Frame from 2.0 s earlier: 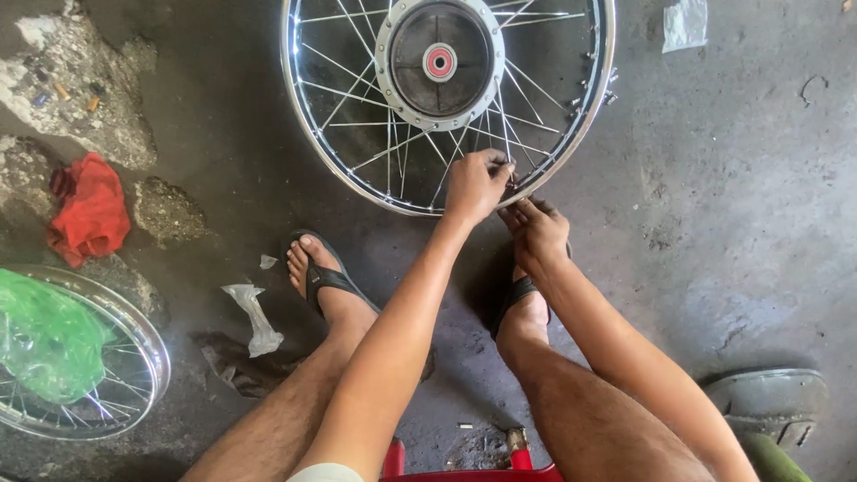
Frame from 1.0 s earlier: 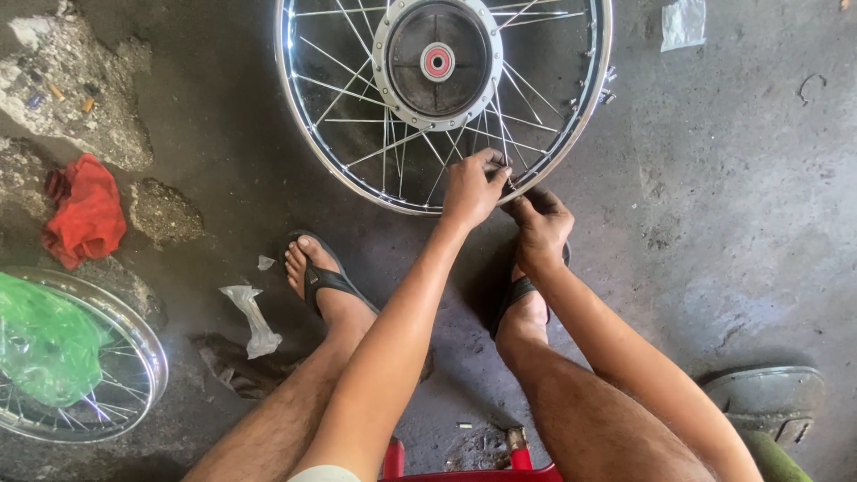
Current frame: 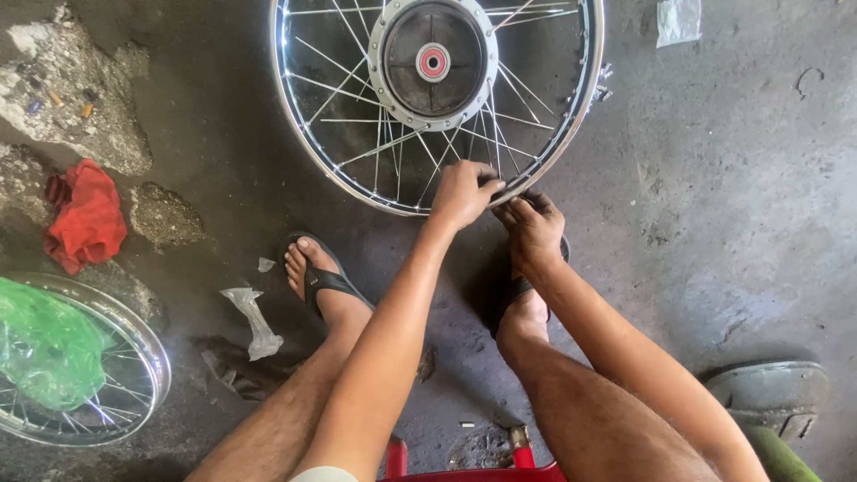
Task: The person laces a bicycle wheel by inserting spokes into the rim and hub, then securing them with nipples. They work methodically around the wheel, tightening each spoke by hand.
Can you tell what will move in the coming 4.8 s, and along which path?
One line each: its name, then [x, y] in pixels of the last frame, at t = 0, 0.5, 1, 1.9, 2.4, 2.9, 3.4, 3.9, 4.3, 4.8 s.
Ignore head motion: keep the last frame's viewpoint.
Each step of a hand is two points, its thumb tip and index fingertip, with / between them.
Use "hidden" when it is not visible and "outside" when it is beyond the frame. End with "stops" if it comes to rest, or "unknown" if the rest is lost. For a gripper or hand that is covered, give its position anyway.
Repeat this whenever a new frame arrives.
left hand: [506, 181]/[498, 177] [493, 187]/[479, 188] [482, 194]/[462, 190] [448, 166]/[440, 161] [451, 176]/[451, 168] [443, 170]/[442, 163] [443, 172]/[442, 163] [448, 172]/[446, 163] [455, 164]/[434, 155] [497, 157]/[477, 150]
right hand: [507, 195]/[516, 188] [491, 207]/[498, 197] [475, 214]/[480, 199] [463, 190]/[460, 190] [454, 198]/[464, 200] [448, 196]/[456, 191] [449, 190]/[456, 190] [447, 193]/[448, 186] [485, 181]/[490, 172] [499, 170]/[502, 164]

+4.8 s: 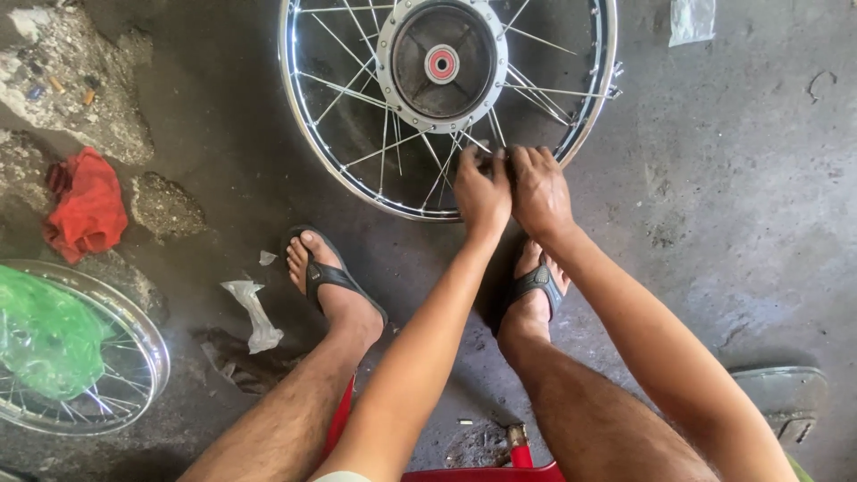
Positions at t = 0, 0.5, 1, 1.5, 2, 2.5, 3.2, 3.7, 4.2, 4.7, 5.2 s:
left hand: [503, 153]/[483, 145] [506, 142]/[499, 141] [516, 148]/[504, 151] [515, 146]/[512, 138] [508, 141]/[506, 146] [511, 164]/[515, 161] [530, 146]/[520, 153] [530, 171]/[515, 152] [500, 165]/[472, 161] [507, 74]/outside [513, 75]/[465, 40]
right hand: [505, 166]/[508, 160] [540, 148]/[552, 146] [535, 171]/[544, 170] [535, 169]/[541, 182] [512, 199]/[518, 188] [626, 101]/[623, 83] [550, 184]/[554, 184] [592, 153]/[596, 145] [497, 158]/[505, 156] [493, 184]/[505, 175] [486, 183]/[514, 176]

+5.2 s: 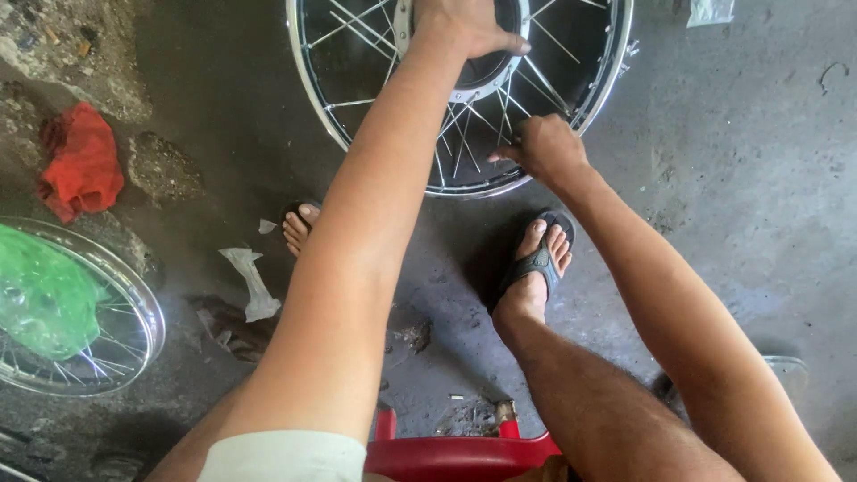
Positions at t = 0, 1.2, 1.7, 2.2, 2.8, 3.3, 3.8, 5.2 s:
right hand: [494, 160]/[523, 154] [496, 139]/[512, 137] [583, 155]/[569, 162] [583, 145]/[568, 160] [570, 143]/[567, 145] [575, 144]/[583, 138] [574, 137]/[574, 133] [558, 142]/[564, 138]

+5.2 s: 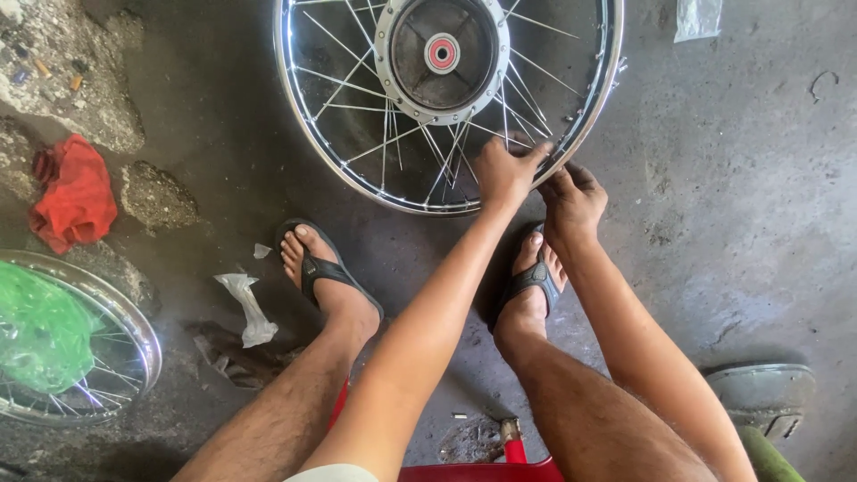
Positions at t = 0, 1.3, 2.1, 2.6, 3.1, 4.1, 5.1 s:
left hand: [545, 149]/[524, 146] [552, 144]/[519, 137] [518, 156]/[522, 162] [518, 156]/[522, 164] [519, 150]/[515, 148] [516, 165]/[511, 164] [517, 165]/[511, 165]
right hand: [551, 163]/[557, 159] [554, 158]/[563, 155] [621, 91]/[620, 88] [629, 105]/[626, 89] [516, 210]/[517, 196] [515, 193]/[529, 187] [510, 188]/[531, 180]

